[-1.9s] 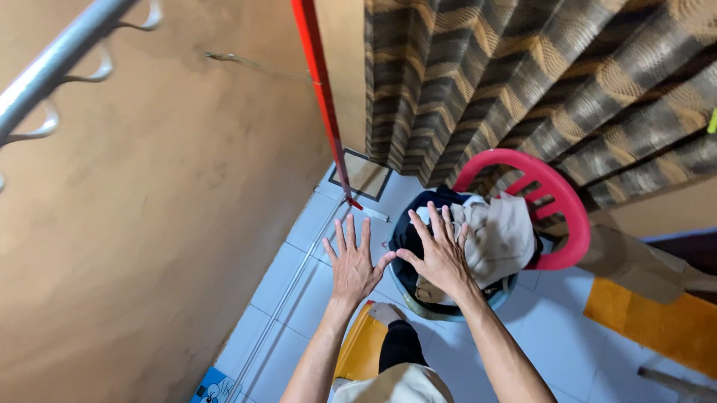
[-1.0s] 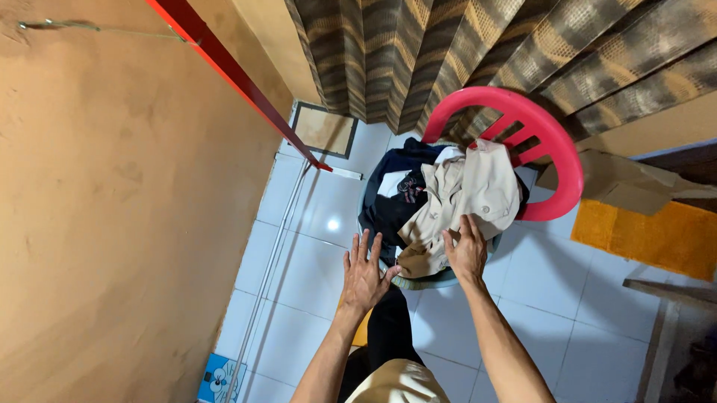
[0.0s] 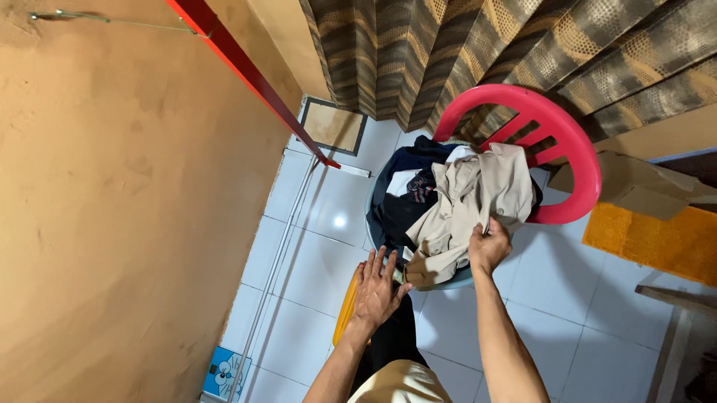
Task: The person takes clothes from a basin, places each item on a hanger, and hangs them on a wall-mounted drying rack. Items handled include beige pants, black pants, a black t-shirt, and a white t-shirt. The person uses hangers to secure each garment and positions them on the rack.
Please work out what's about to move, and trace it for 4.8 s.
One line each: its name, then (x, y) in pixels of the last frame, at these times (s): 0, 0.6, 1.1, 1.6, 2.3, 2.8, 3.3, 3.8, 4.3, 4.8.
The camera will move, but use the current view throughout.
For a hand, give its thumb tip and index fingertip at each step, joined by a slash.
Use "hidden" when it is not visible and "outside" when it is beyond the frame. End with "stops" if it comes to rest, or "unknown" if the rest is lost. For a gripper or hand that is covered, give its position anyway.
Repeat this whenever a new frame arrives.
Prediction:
beige pants: (470, 207) (469, 220) (435, 251) (335, 303) outside outside outside outside outside outside
left hand: (413, 285)/(395, 252) (414, 298)/(393, 260) (416, 335)/(389, 285) (306, 367)/(302, 348) outside outside outside outside outside outside
right hand: (481, 225)/(489, 218) (498, 210)/(508, 205) (487, 217)/(499, 204) (389, 254)/(399, 238) (180, 315)/(191, 282) outside/(125, 381) outside outside outside outside

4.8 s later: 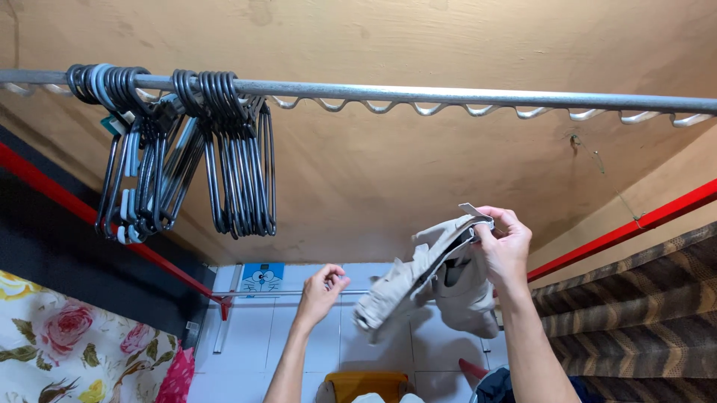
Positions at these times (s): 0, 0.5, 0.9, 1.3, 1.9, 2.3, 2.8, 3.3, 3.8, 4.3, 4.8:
beige pants: (431, 274) (443, 274) (429, 267) (419, 278) (420, 280) (416, 276) (398, 277) (353, 294) (309, 293) (315, 301) (313, 307)
black plastic hanger: (270, 166) (270, 166) (270, 166) (270, 166) (270, 166) (270, 166) (270, 166) (270, 166) (270, 166) (270, 166) (264, 148)
left hand: (348, 280)/(344, 277) (435, 359)/(400, 315) (378, 319)/(369, 301) (337, 286)/(350, 272) (345, 289)/(339, 290) (343, 290)/(343, 280) (308, 257)/(303, 248) (300, 254)/(291, 241) (277, 264)/(267, 250) (271, 268)/(261, 256) (275, 269)/(266, 259)
right hand: (475, 226)/(475, 211) (490, 216)/(490, 207) (484, 213)/(488, 209) (487, 220)/(491, 207) (511, 218)/(512, 206) (501, 216)/(504, 208) (486, 251)/(477, 242) (437, 288)/(431, 279) (349, 227)/(346, 218) (274, 178)/(277, 168) (255, 175)/(258, 170)

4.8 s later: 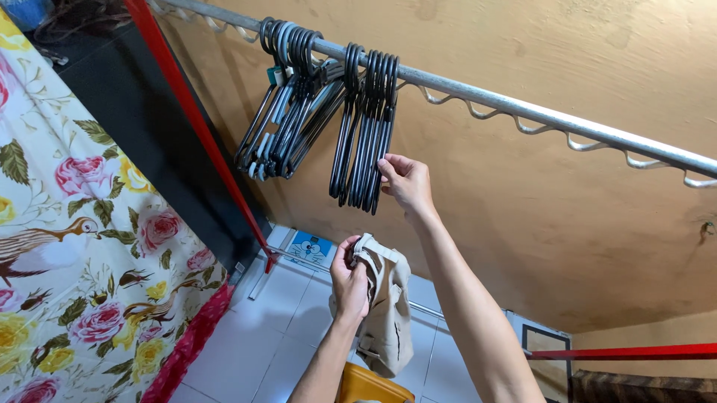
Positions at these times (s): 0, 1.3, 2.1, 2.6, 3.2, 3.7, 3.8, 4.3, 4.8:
beige pants: (383, 302) (392, 308) (411, 293) (420, 295) (421, 304) (418, 310) (419, 311) (421, 314) (424, 307)
black plastic hanger: (389, 140) (433, 171) (490, 261) (504, 303) (511, 317) (518, 321) (518, 322) (523, 322) (492, 336)
left hand: (362, 252)/(357, 239) (379, 253)/(376, 237) (399, 250)/(399, 233) (401, 249)/(409, 231) (411, 257)/(425, 245) (419, 267)/(430, 255) (422, 270)/(431, 257) (421, 270)/(433, 254) (420, 264)/(436, 244)
right hand: (378, 161)/(380, 157) (436, 210)/(433, 203) (528, 321)/(516, 310) (557, 366)/(540, 355) (577, 379)/(555, 362) (592, 377)/(569, 357) (594, 377)/(571, 358) (593, 379)/(576, 361) (514, 388)/(499, 380)

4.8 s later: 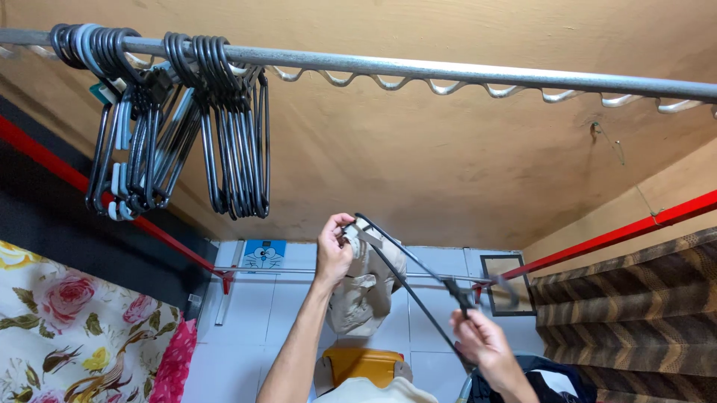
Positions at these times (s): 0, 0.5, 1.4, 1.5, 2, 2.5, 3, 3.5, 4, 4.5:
beige pants: (362, 285) (374, 278) (399, 234) (402, 234) (412, 232) (407, 228) (400, 224) (406, 222) (423, 214) (433, 223)
black plastic hanger: (431, 285) (429, 279) (463, 247) (464, 247) (468, 241) (466, 235) (455, 228) (455, 223) (465, 203) (477, 201)
left hand: (345, 246)/(352, 221) (364, 231)/(359, 210) (370, 298)/(375, 276) (365, 300)/(382, 280) (380, 297)/(381, 293) (383, 302)/(383, 289) (366, 288)/(370, 282) (367, 292)/(369, 287) (402, 304)/(407, 300) (414, 308)/(416, 307)
right hand: (459, 326)/(446, 323) (455, 316)/(443, 322) (480, 291)/(468, 301) (481, 288)/(468, 300) (474, 275)/(461, 287) (471, 266)/(460, 280) (458, 256)/(447, 271) (458, 248)/(442, 260) (460, 226)/(448, 245) (469, 214)/(455, 234)

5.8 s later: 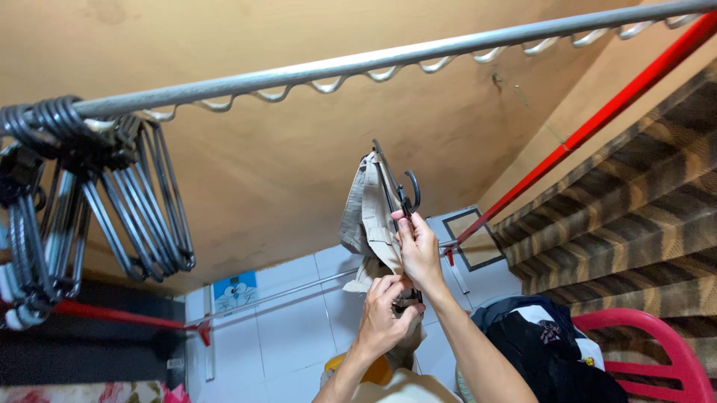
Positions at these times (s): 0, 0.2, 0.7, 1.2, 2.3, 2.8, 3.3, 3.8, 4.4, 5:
beige pants: (373, 224) (381, 214) (427, 197) (481, 172) (506, 156) (505, 153) (503, 148) (496, 158) (503, 162) (518, 180)
black plastic hanger: (397, 201) (410, 194) (468, 176) (534, 154) (567, 114) (565, 110) (559, 111) (559, 113) (559, 114) (561, 108)
left hand: (420, 307)/(413, 291) (434, 298)/(428, 283) (491, 279)/(485, 257) (549, 254)/(549, 229) (600, 199)/(594, 168) (596, 194)/(590, 163) (592, 197)/(585, 161) (599, 201)/(593, 166) (588, 212)/(589, 183) (564, 234)/(567, 203)
right hand: (402, 218)/(393, 220) (421, 212)/(410, 212) (491, 189)/(478, 186) (566, 164)/(549, 161) (613, 107)/(594, 109) (608, 103)/(588, 104) (595, 104)/(579, 106) (603, 106)/(585, 107) (599, 117)/(600, 108) (597, 171)/(615, 149)

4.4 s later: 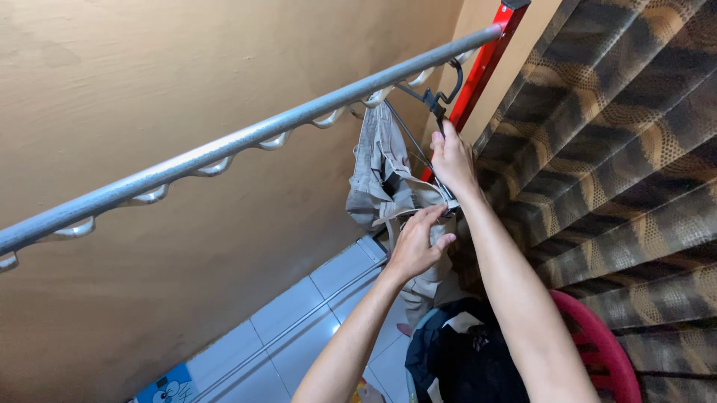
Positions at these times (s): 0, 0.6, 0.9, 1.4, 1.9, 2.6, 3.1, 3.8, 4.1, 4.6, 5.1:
beige pants: (387, 185) (407, 197) stops
black pants: (482, 369) (482, 369) (482, 369) (482, 369) (482, 369) (482, 369) (482, 369) (482, 369) (525, 379) (524, 387) (535, 401)
left hand: (453, 238)/(448, 205) (435, 273)/(429, 238) (435, 297)/(430, 263) (460, 338)/(456, 303) (484, 370)/(485, 337) (479, 398)/(482, 371) (475, 401)/(479, 376) (469, 401)/(472, 379) outside/(468, 382) outside/(470, 384) (466, 402)/(469, 376)
right hand: (438, 132)/(439, 120) (450, 192)/(458, 165) (466, 227)/(474, 202) (504, 286)/(515, 263) (536, 330)/(549, 311) (537, 383)/(546, 370) (518, 389)/(528, 379) (501, 385)/(516, 376) (521, 392)/(523, 390) outside outside

